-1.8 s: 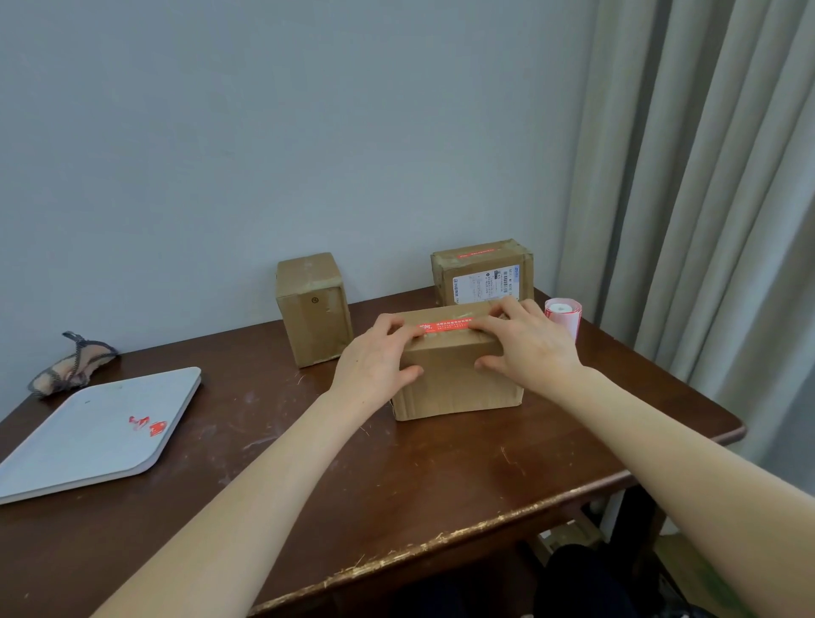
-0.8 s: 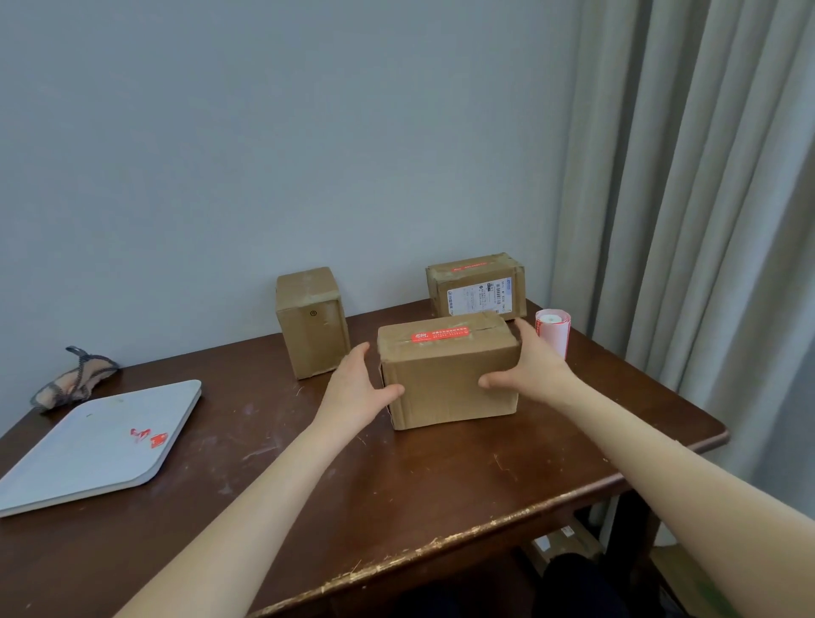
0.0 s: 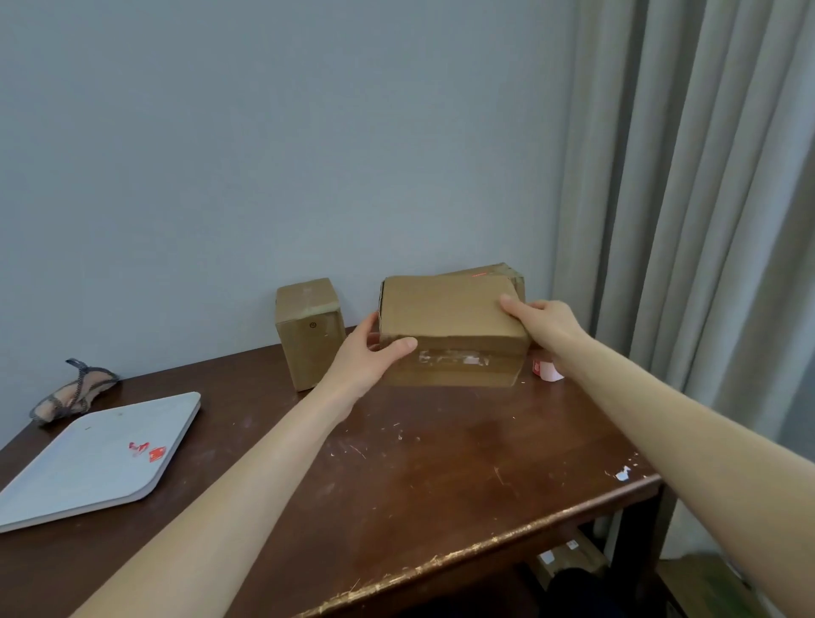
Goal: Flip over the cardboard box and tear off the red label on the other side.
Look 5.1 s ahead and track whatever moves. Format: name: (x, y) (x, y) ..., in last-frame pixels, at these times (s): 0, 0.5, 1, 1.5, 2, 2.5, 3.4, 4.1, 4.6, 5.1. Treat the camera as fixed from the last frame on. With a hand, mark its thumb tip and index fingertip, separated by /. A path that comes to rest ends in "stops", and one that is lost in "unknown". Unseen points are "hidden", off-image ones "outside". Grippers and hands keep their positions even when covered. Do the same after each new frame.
cardboard box with printed shipping label: (453, 330) (450, 328) (441, 363) (434, 371) (431, 374) stops
red label: hidden (443, 341) (435, 331) (425, 333) (422, 337) (421, 337) (420, 338) stops
left hand: (413, 334)/(393, 309) (392, 309)/(384, 313) (388, 317)/(395, 346) (379, 335)/(378, 329) (393, 332)/(383, 316) (394, 331)/(390, 327) (395, 327)/(390, 336) (391, 329)/(391, 342) (390, 333)/(391, 347) (391, 336)/(392, 349)
right hand: (496, 293)/(508, 313) (496, 302)/(500, 310) (486, 296)/(501, 339) (463, 331)/(481, 335) (459, 335)/(471, 338) stops

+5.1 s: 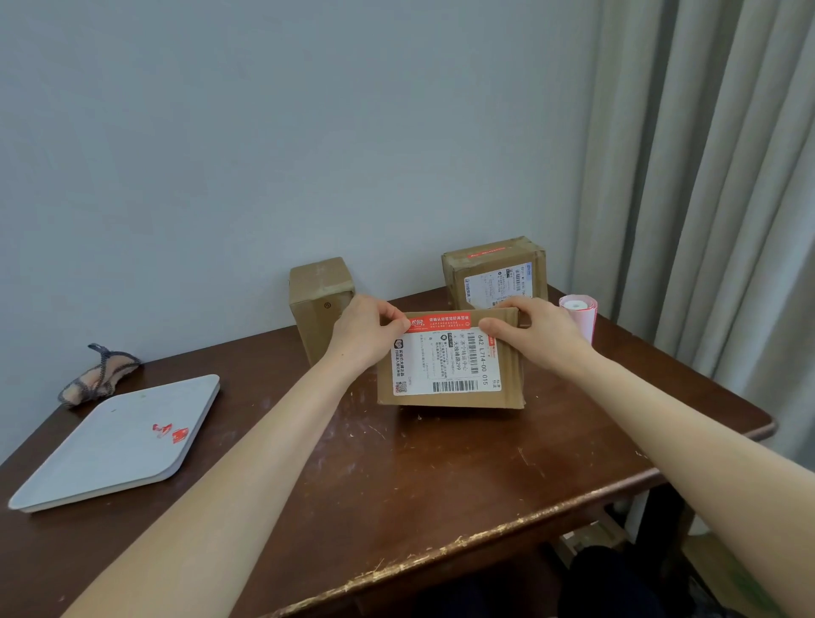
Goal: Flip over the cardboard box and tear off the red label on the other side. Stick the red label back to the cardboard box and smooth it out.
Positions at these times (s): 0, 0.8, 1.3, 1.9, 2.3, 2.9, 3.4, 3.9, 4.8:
red label: (438, 322) (439, 323) (438, 324) (439, 327) (439, 329) (425, 317) (448, 305) (458, 321) (459, 328)
left hand: (409, 315)/(410, 329) (408, 316)/(409, 329) (411, 316)/(409, 330) (410, 318)/(410, 335) (413, 321)/(411, 337) (400, 320)/(401, 328) (415, 301)/(418, 303) (434, 315)/(427, 312) (426, 318)/(414, 299)
right hand: (479, 317)/(491, 313) (479, 318)/(490, 312) (480, 320)/(490, 311) (479, 322)/(490, 314) (480, 323)/(490, 312) (495, 345)/(495, 324) (467, 289)/(476, 300) (466, 310)/(479, 319) (479, 314)/(494, 313)

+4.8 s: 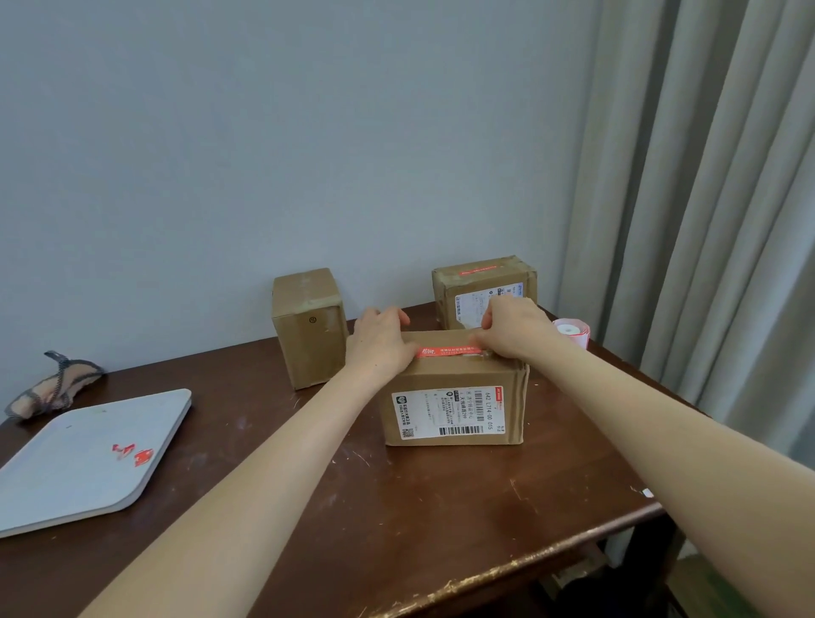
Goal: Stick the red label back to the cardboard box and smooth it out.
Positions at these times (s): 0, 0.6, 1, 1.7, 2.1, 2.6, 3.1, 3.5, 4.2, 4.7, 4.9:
left hand: (417, 338)/(405, 317) (414, 339)/(431, 319) (438, 382)/(433, 346) (447, 388)/(422, 336) (450, 392)/(440, 338) (438, 387)/(413, 345) (443, 392)/(427, 339) (433, 390)/(424, 343) (429, 389)/(418, 346) (430, 389)/(413, 336) (413, 391)/(370, 335)
right hand: (472, 336)/(487, 336) (453, 345)/(452, 327) (459, 389)/(464, 347) (458, 392)/(473, 333) (454, 397)/(449, 335) (465, 392)/(479, 337) (461, 395)/(471, 339) (471, 387)/(474, 341) (472, 390)/(476, 345) (471, 395)/(484, 337) (481, 395)/(520, 325)

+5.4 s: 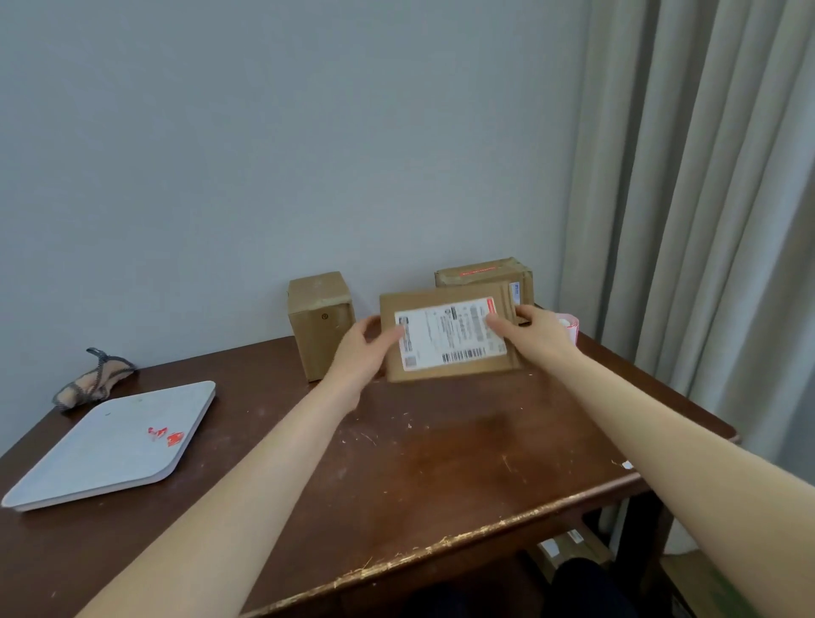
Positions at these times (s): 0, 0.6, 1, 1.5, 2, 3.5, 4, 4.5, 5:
cardboard box with printed shipping label: (450, 333) (453, 325) (453, 319) (448, 309) (446, 311) (445, 315) (471, 295) (492, 308) (492, 299)
red label: hidden (446, 324) (447, 314) (443, 306) (442, 309) (446, 309) (468, 283) (486, 287) (487, 280)
left hand: (403, 324)/(387, 314) (396, 263)/(393, 294) (426, 322)/(413, 310) (419, 308)/(402, 305) (419, 306)/(393, 306) (416, 309)/(392, 308) (432, 284)/(425, 298) (454, 297)/(448, 306) (458, 293)/(458, 299)
right hand: (486, 316)/(504, 309) (516, 286)/(514, 306) (520, 269)/(514, 306) (466, 299)/(502, 303) (462, 310)/(500, 304) (462, 304)/(497, 296) (505, 275)/(518, 284) (522, 291)/(527, 289) (511, 283)/(514, 283)

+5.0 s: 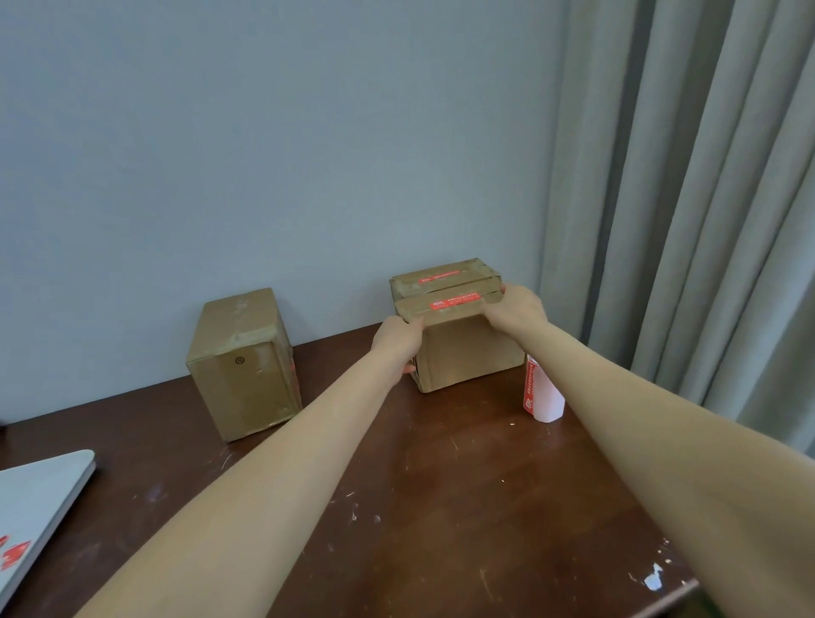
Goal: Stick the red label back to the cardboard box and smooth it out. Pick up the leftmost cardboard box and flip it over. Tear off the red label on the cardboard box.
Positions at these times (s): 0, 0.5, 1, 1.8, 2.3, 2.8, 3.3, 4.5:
cardboard box with handwritten 4432 on shipping label: (244, 363) (244, 363) (244, 363) (309, 369) (402, 412) (424, 417) (441, 433) (430, 434)
red label: hidden hidden hidden hidden (407, 394) (413, 394) (423, 372) (409, 368)
left hand: (419, 319)/(420, 324) (425, 330)/(426, 315) (326, 313)/(333, 292) (292, 310)/(288, 350) (412, 325)/(411, 382) (378, 387)/(374, 348) (388, 375)/(378, 351) (363, 364)/(361, 344)
right hand: (484, 304)/(487, 301) (486, 304)/(505, 275) (388, 309)/(407, 282) (306, 333)/(354, 310) (431, 352)/(447, 328) (450, 398)/(476, 333) (473, 354)/(473, 353) (434, 366)/(463, 363)

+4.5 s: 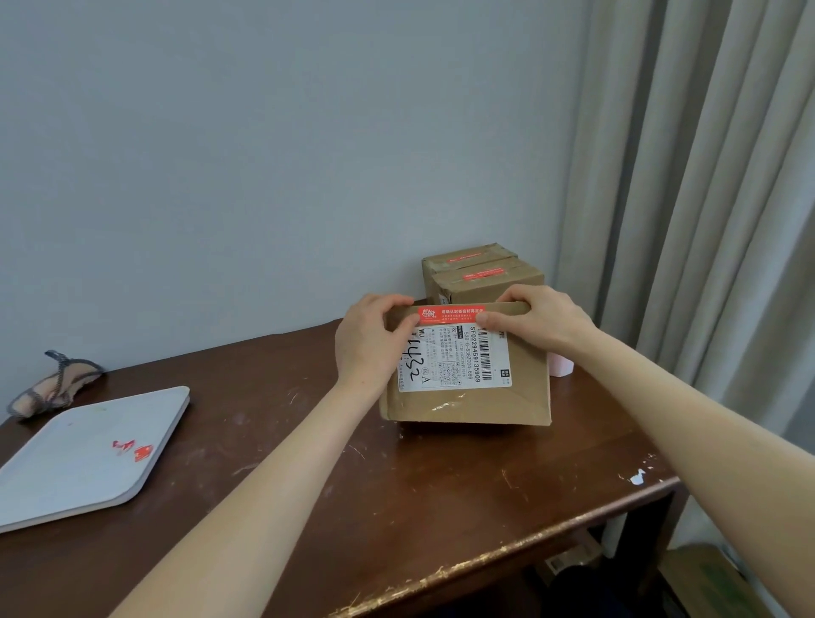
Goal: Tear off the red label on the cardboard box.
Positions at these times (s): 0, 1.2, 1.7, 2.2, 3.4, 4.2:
left hand: (416, 310)/(413, 296) (413, 303)/(414, 313) (414, 306)/(417, 321) (417, 307)/(418, 323) (420, 316)/(422, 330) (410, 316)/(411, 326)
right hand: (471, 311)/(492, 315) (476, 299)/(493, 317) (477, 302)/(494, 317) (484, 294)/(495, 317) (487, 296)/(495, 318) (493, 296)/(498, 318)

